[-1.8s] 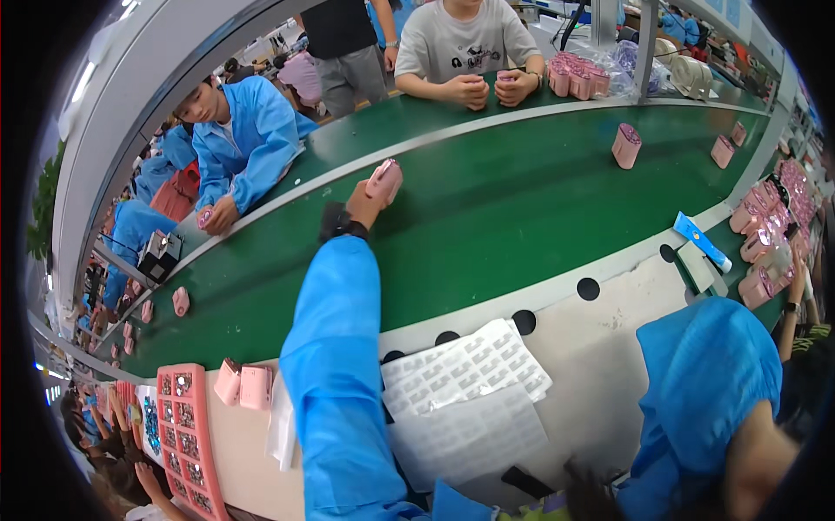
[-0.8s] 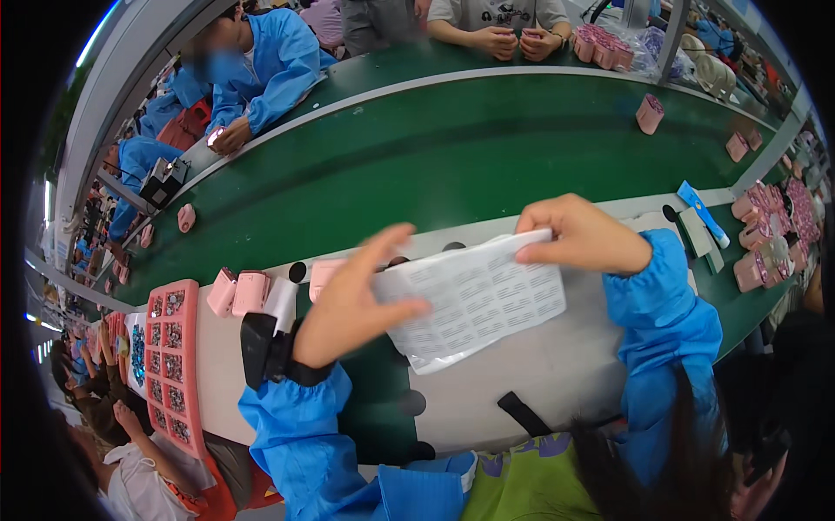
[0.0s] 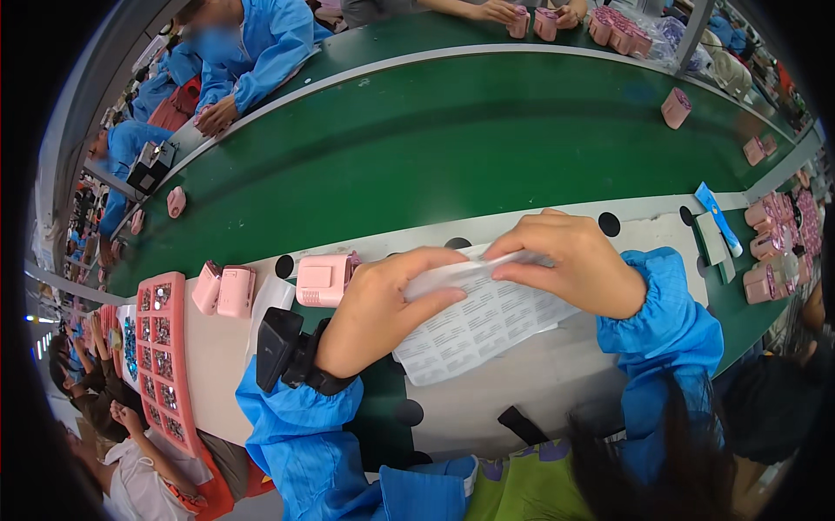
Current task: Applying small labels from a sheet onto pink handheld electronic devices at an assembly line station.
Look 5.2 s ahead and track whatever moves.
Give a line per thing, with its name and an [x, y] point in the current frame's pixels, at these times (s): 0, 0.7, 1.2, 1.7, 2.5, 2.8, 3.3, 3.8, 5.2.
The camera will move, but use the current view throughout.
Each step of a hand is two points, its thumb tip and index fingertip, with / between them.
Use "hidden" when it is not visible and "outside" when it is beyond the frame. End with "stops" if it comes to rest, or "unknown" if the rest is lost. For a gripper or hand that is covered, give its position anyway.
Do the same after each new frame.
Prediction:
pink handheld device: [324, 280] [324, 280] [324, 280] [336, 281] [516, 265] [516, 248] [492, 239] [478, 251] [473, 250]
translucent label sheet: [483, 310] [489, 308] [478, 319] [485, 348] stops
small clear label: hidden hidden hidden hidden [490, 92] [519, 82] [560, 78] [512, 278] [511, 277]
left hand: [458, 294]/[453, 265] [445, 273]/[443, 267] [436, 269]/[439, 269] [333, 312]/[336, 256] [484, 256]/[464, 192] [475, 247]/[489, 225] [468, 259]/[455, 198] [461, 266]/[425, 193] [493, 298]/[433, 209]
right hand: [504, 283]/[493, 255] [511, 259]/[507, 240] [502, 260]/[502, 255] [527, 239]/[528, 236] [532, 242]/[510, 116] [526, 193]/[520, 109] [529, 200]/[560, 104] [552, 271]/[553, 259] [546, 271]/[546, 262]

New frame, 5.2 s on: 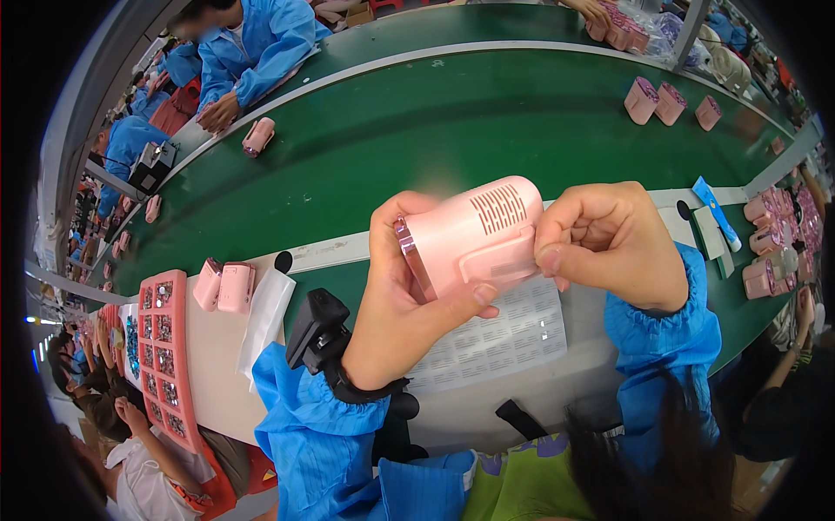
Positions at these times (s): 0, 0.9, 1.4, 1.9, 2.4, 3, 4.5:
pink handheld device: [470, 240] [467, 239] [465, 237] [460, 235] [512, 128] [536, 118] [536, 118]
translucent label sheet: [488, 339] [488, 339] [488, 339] [488, 339] [488, 339] [468, 340] [475, 298]
small clear label: [509, 267] [504, 265] [499, 262] [492, 258] hidden hidden hidden
left hand: [491, 288]/[433, 201] [484, 282]/[424, 201] [488, 283]/[427, 208] [481, 274]/[422, 203] [447, 279]/[423, 208] [430, 314]/[422, 277] [451, 274]/[438, 270]
right hand: [543, 260]/[543, 252] [534, 271]/[536, 262] [529, 262]/[539, 254] [524, 259]/[542, 243] [516, 124]/[523, 105] [483, 316]/[453, 276] [475, 256]/[477, 242]

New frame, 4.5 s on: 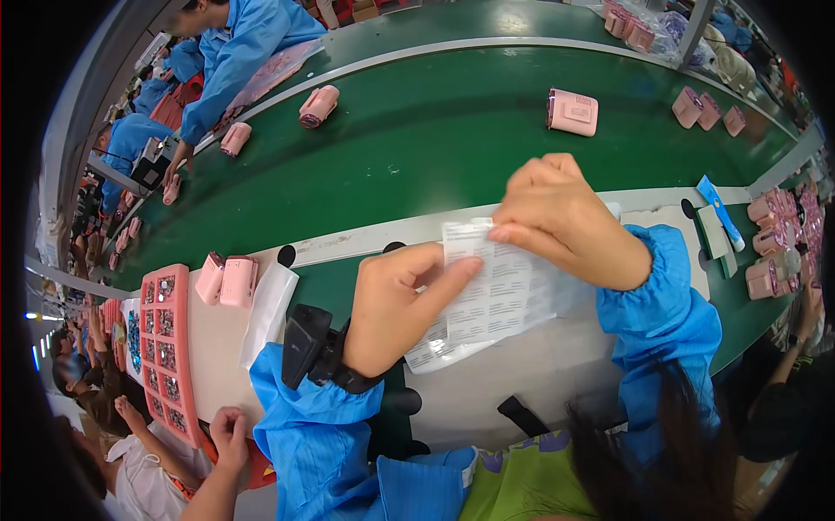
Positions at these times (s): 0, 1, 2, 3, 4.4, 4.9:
pink handheld device: [318, 106] [318, 106] [459, 232] [453, 220] [542, 119] [542, 119]
translucent label sheet: [502, 287] [513, 338] [513, 338] [513, 338] [512, 295] [465, 246]
left hand: [472, 265]/[458, 261] [357, 161]/[340, 177] [411, 211]/[444, 195] [475, 255]/[421, 196] [475, 321]/[468, 291] [392, 237]/[387, 217]
right hand: [497, 246]/[499, 233] [494, 219]/[494, 214] [533, 241]/[536, 213] [514, 253]/[524, 244] [551, 175]/[526, 126] [534, 229]/[535, 222]

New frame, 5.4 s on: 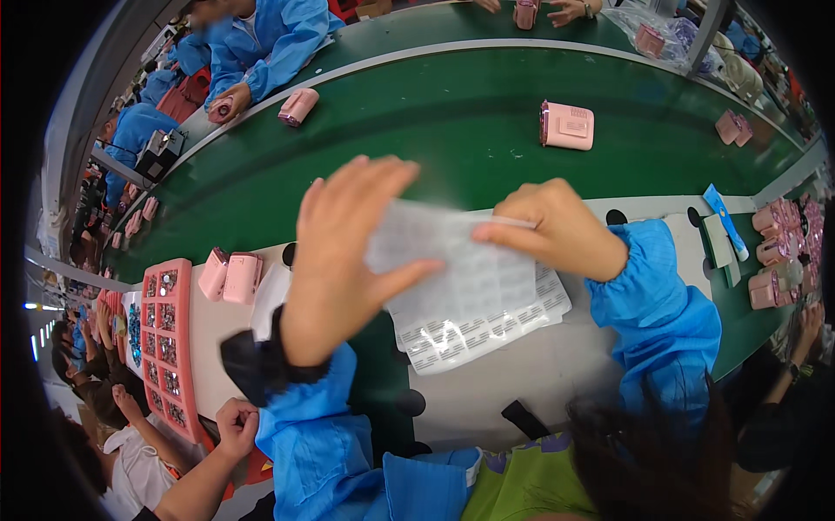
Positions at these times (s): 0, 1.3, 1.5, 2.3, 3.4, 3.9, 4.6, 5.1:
pink handheld device: [298, 107] [298, 107] [298, 107] [320, 91] [484, 198] [482, 202] [476, 210] [507, 211]
translucent label sheet: [457, 263] [437, 293] [441, 327] [460, 351] stops
small clear label: hidden hidden [504, 215] [533, 160] [513, 239] [508, 239] [502, 241] hidden
left hand: [416, 233]/[408, 172] [436, 256]/[428, 258] [456, 287]/[448, 280] [329, 92]/[311, 89] [502, 256]/[442, 170] [499, 256]/[442, 172] [494, 259]/[434, 176] [466, 221]/[431, 163]
right hand: [483, 244]/[496, 242] [520, 212]/[512, 203] [522, 204]/[517, 202] [554, 143]/[550, 149] [538, 245]/[547, 229] [535, 249]/[545, 234] [531, 244]/[540, 235] [499, 198]/[489, 151]

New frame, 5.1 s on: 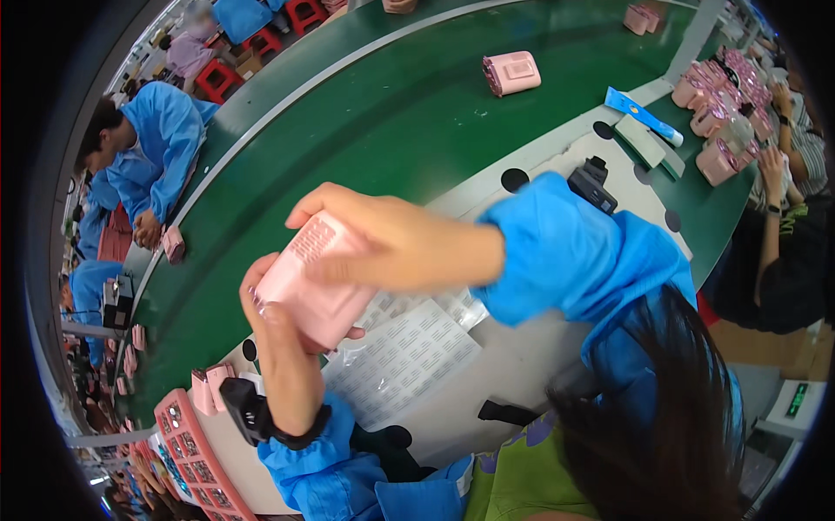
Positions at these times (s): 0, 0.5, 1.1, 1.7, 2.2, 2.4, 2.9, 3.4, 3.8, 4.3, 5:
pink handheld device: [317, 279] [370, 134] stops
translucent label sheet: [402, 362] [402, 362] [402, 362] [402, 362] [402, 362] [402, 362] [402, 362] [402, 362] [402, 362] [402, 362] [316, 326]
black wrist camera with strap: [591, 185] [591, 185] [585, 171] [416, 265] [388, 283] [396, 223] [667, 55] [399, 276] [348, 300] hidden hidden
left hand: [304, 296]/[271, 250] [339, 298]/[338, 246] [363, 319]/[366, 262] [404, 304]/[386, 273] [430, 332]/[413, 311] [427, 303]/[408, 263] [392, 319]/[381, 268] [356, 338]/[311, 280] [401, 368]/[378, 342] [391, 377]/[358, 318] [302, 337]/[287, 301]
right hand: [321, 261]/[305, 215] [392, 105]/[401, 72] [586, 199]/[577, 161] [454, 239]/[448, 210] [412, 289]/[374, 259] [379, 256]/[349, 198] [612, 27]/[604, 26] [379, 209]/[354, 76] [300, 393]/[260, 182] [321, 332]/[270, 274] [324, 311]/[291, 282]

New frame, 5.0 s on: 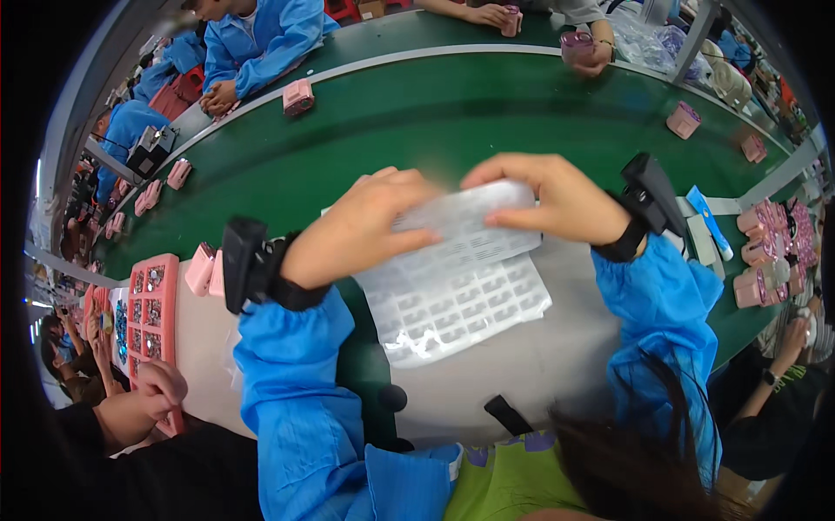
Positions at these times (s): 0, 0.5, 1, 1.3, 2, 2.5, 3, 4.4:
pink handheld device: [298, 96] [298, 96] [298, 96] [298, 96] [298, 96] [327, 82] [365, 82] [431, 175]
translucent label sheet: [450, 238] [437, 263] [434, 277] [430, 268] [440, 313] stops
left hand: [444, 238]/[441, 200] [430, 219]/[425, 210] [417, 241]/[418, 230] [420, 230]/[417, 225] [414, 221]/[406, 198] [349, 98]/[330, 70] [327, 75]/[355, 78] [408, 151]/[435, 149]
right hand: [492, 223]/[474, 183] [489, 211]/[488, 209] [486, 232]/[488, 227] [479, 214]/[479, 206] [506, 175]/[501, 178] [499, 186]/[500, 188] [523, 151]/[515, 140] [551, 106]/[544, 69]

